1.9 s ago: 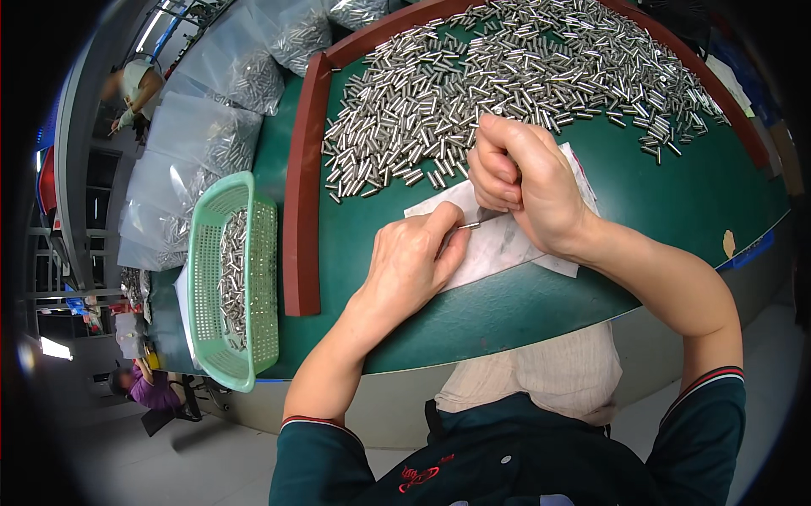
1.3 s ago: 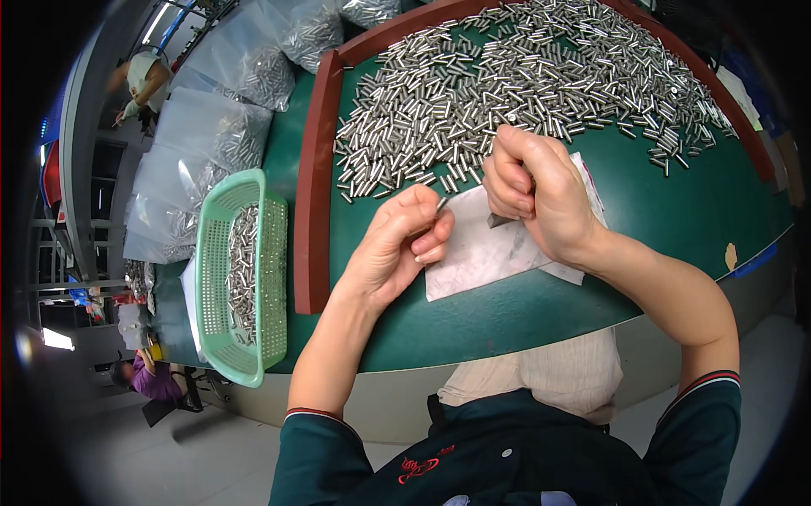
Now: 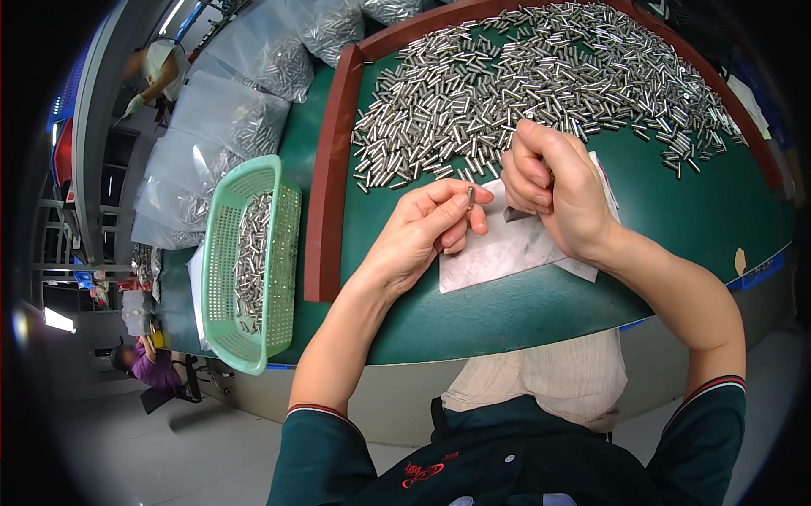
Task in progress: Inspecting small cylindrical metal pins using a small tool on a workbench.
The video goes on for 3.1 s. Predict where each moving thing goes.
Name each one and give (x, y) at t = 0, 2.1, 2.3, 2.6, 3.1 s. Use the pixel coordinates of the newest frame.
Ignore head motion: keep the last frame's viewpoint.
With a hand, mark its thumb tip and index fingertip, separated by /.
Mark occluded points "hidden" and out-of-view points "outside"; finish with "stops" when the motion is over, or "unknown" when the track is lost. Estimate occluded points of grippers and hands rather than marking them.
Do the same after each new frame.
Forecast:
small cylindrical metal pin: hidden hidden (466, 178) (442, 162) (456, 177)
left hand: (465, 193)/(486, 200) (471, 186)/(452, 177) (462, 186)/(449, 182) (433, 162)/(440, 171) (452, 180)/(465, 175)

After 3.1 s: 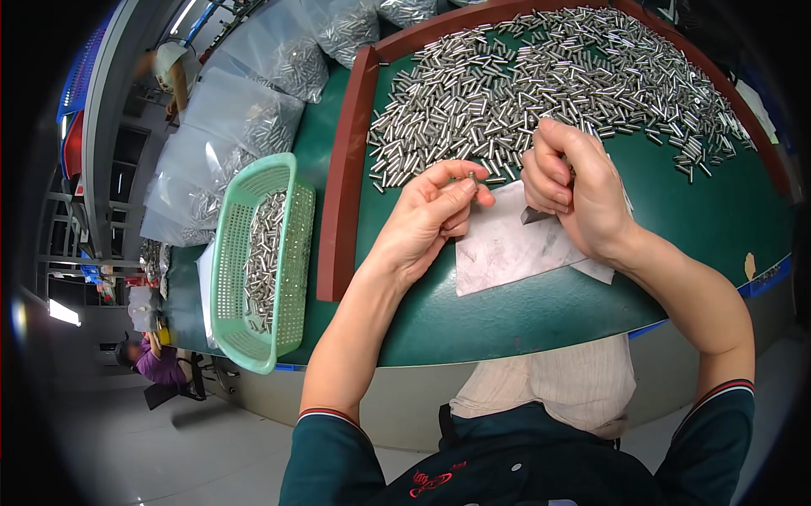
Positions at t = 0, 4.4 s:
left hand: (470, 182)/(481, 177) (473, 198)/(473, 187)

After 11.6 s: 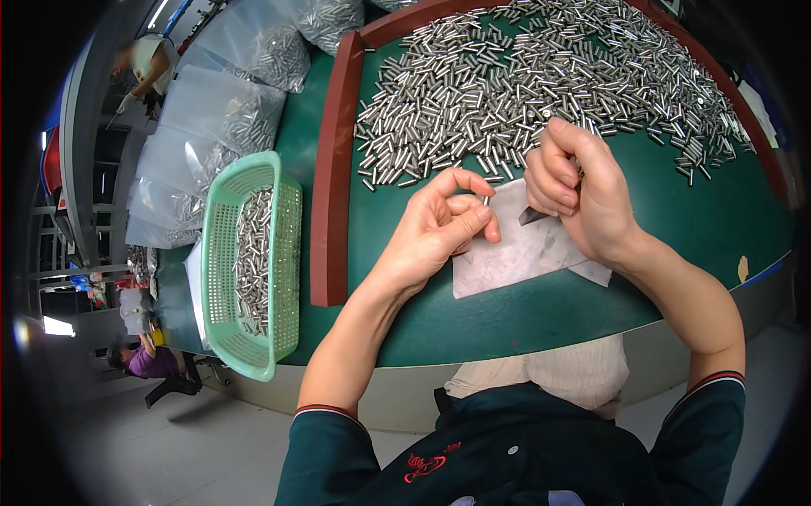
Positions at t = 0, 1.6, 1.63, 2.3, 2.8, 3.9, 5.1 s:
small cylindrical metal pin: (487, 200) (478, 200) (476, 199) hidden hidden (462, 180) hidden
left hand: (487, 206)/(485, 194) (472, 196)/(482, 190) (470, 195)/(482, 189) (445, 172)/(438, 179) (446, 166)/(446, 172) (454, 173)/(473, 170) (448, 172)/(438, 167)

